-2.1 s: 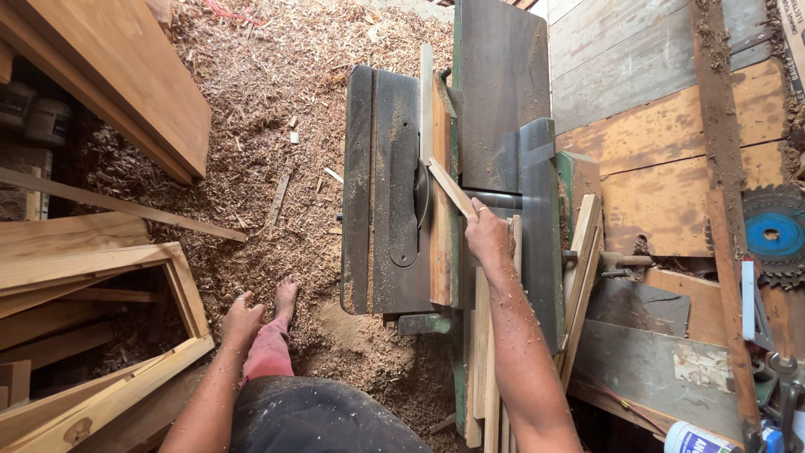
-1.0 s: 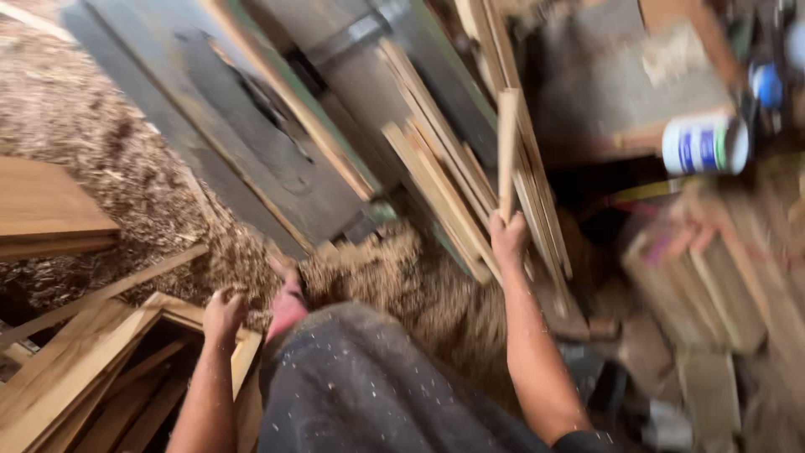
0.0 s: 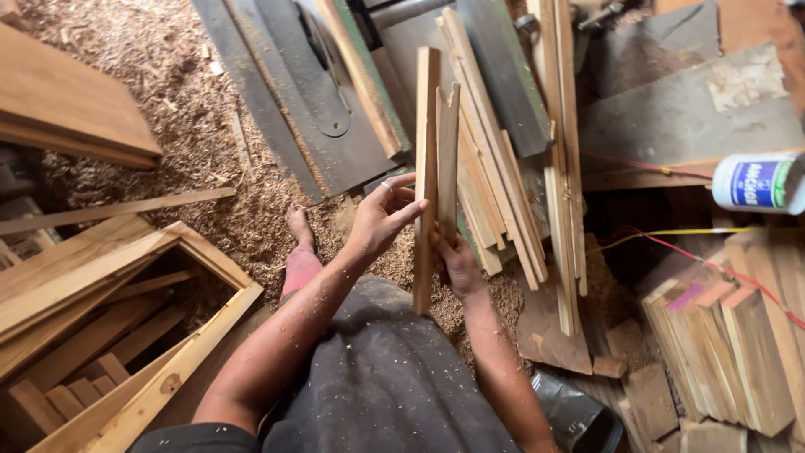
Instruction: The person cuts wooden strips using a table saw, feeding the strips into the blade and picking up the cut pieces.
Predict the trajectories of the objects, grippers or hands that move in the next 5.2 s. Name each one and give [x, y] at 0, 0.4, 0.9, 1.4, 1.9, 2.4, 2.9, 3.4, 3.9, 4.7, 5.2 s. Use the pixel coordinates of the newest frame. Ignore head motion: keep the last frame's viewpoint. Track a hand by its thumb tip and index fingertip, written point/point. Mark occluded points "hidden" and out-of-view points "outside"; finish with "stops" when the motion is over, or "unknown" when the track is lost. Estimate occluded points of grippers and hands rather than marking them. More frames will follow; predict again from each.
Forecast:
notched wooden push stick: [447, 164] [413, 221] [420, 212] [425, 214] [418, 204] [398, 165] [391, 152] [380, 139] [388, 142] [405, 198] [401, 190]
pale wooden strip: [425, 179] [375, 193] [389, 172] [385, 165] [382, 156] [383, 152] [375, 152] [370, 149] [349, 107] [331, 73] [328, 66]
left hand: [422, 202]/[420, 176] [371, 195]/[354, 168] [382, 178]/[370, 148] [380, 178]/[369, 144] [376, 172]/[365, 134] [366, 161]/[357, 120] [401, 225]/[381, 173] [403, 226]/[373, 169] [381, 184]/[362, 140] [379, 166]/[363, 149] [363, 154]/[361, 145]
right hand: [434, 235]/[427, 239] [412, 271]/[420, 259] [415, 253]/[420, 249] [416, 258]/[417, 252] [408, 250]/[410, 243] [419, 208]/[419, 186] [416, 186]/[411, 152] [410, 175]/[403, 143] [416, 183]/[414, 148] [436, 234]/[432, 204] [429, 224]/[428, 199]

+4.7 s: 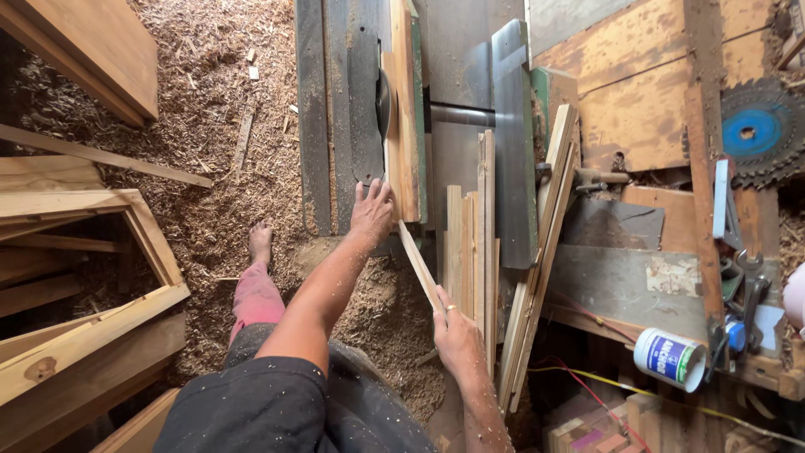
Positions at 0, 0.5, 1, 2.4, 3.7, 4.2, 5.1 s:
notched wooden push stick: [420, 267] [418, 259] [414, 246] [413, 207] [411, 165] [411, 149] [411, 113]
pale wooden strip: [392, 138] [392, 132] [390, 121] [386, 89] [382, 41] [381, 22] outside
left hand: [393, 227]/[384, 207] [383, 211]/[383, 203] [383, 198]/[386, 185] [353, 190]/[354, 183] [281, 211]/[267, 201] [270, 206]/[254, 196] [258, 194]/[241, 184]
right hand: [437, 309]/[441, 281] [433, 298]/[436, 275] [430, 285]/[433, 262] [432, 239]/[436, 220] [429, 191]/[432, 172] [430, 176]/[432, 158] [429, 138]/[431, 123]

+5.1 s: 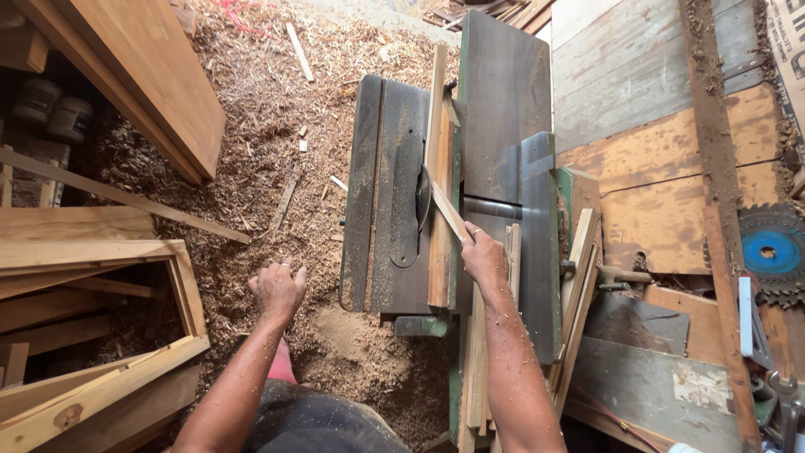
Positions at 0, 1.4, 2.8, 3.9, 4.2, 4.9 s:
notched wooden push stick: [452, 215] [586, 198] [469, 381] [492, 400] [487, 396] [458, 391]
pale wooden strip: [479, 316] [479, 316] [479, 316] [454, 328] [439, 319] [403, 339]
left hand: [303, 270]/[289, 258] [281, 284]/[268, 281] [279, 348]/[267, 340] [485, 370]/[482, 338] [474, 366]/[469, 340] [415, 354]/[405, 329]
right hand: [467, 239]/[469, 225] [550, 240]/[553, 238] [465, 425]/[486, 419] outside/[442, 447] [462, 451]/[441, 435] [424, 429]/[419, 421]

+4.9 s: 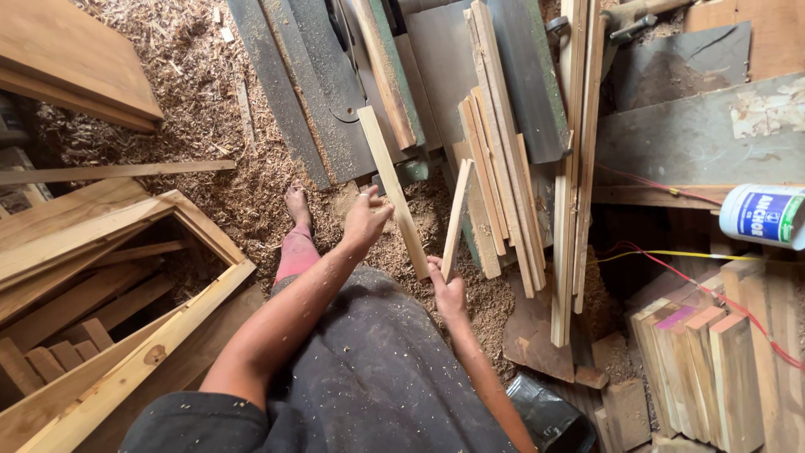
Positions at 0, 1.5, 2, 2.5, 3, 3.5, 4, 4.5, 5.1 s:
notched wooden push stick: [457, 220] [453, 191] [446, 177] [432, 142] [412, 120] [406, 141] [414, 189] [407, 169] [398, 149]
pale wooden strip: [394, 193] [397, 154] [395, 139] [391, 115] [385, 98] [374, 65] [367, 55] [362, 37] [356, 17]
left hand: [391, 202]/[374, 181] [394, 167]/[380, 131] [390, 155]/[374, 114] [381, 161]/[376, 125] [402, 199]/[375, 135] [381, 154]/[369, 107] [386, 143]/[376, 114] [379, 132]/[368, 102] [377, 139]/[359, 111]
right hand: [432, 266]/[426, 261] [416, 237]/[416, 239] [410, 231]/[409, 229] [401, 200]/[404, 194] [416, 174]/[421, 161] [426, 186]/[436, 155] [435, 232]/[439, 204] [430, 210]/[433, 183] [423, 184]/[423, 159]

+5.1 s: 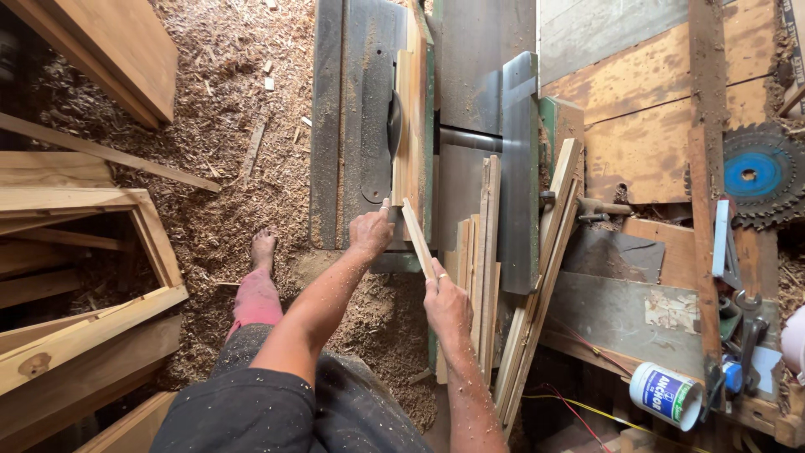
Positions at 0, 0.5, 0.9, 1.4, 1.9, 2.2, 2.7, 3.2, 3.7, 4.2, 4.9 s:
notched wooden push stick: [419, 243] [418, 223] [416, 207] [418, 189] [418, 157] [417, 134] [454, 36] [523, 280] [463, 298] [429, 325] [463, 326]
pale wooden strip: [402, 128] [403, 110] [401, 94] [403, 74] [406, 30] [405, 11] hidden hidden hidden hidden hidden
left hand: [392, 226]/[385, 199] [366, 223]/[358, 195] [343, 218]/[329, 190] [292, 221]/[281, 193] [250, 226]/[231, 202] [251, 220]/[231, 194] [245, 224]/[222, 203] [269, 262]/[270, 265] [256, 274]/[236, 260] [246, 294]/[230, 279] [246, 293]/[231, 280]
right hand: [431, 279]/[436, 258] [431, 254]/[438, 234] [428, 237]/[434, 217] [430, 219]/[435, 198] [428, 186]/[434, 168] [429, 166]/[435, 149] [444, 86]/[468, 72] [496, 318]/[499, 316] [450, 335]/[469, 339] [426, 371]/[446, 359] [446, 370]/[447, 370]

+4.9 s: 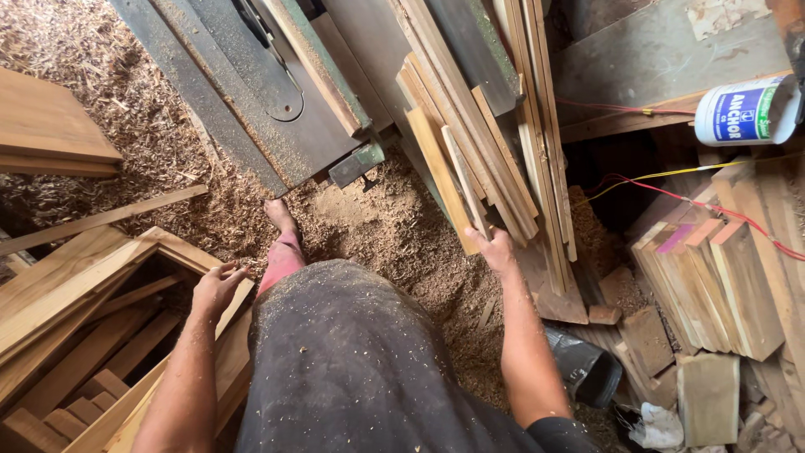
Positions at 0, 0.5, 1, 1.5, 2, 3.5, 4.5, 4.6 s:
notched wooden push stick: [465, 180] [414, 190] [399, 180] [409, 176] [408, 184] [426, 169] [332, 131] [340, 134]
tan wooden strip: [443, 180] [370, 191] [335, 198] [323, 192] [330, 195] [342, 155] [319, 122] [306, 126]
left hand: [246, 271]/[232, 266] [345, 188]/[353, 172] [328, 176]/[330, 158] [317, 178]/[320, 161] [313, 170]/[319, 155] [354, 162]/[325, 134] [328, 125]/[309, 101] [328, 128]/[307, 102]
right hand: [467, 231]/[473, 229] [415, 254]/[410, 250] [403, 252]/[389, 249] [406, 252]/[392, 246] [418, 255]/[395, 254] [400, 215]/[401, 211] [364, 170]/[361, 144] [368, 170]/[367, 140]

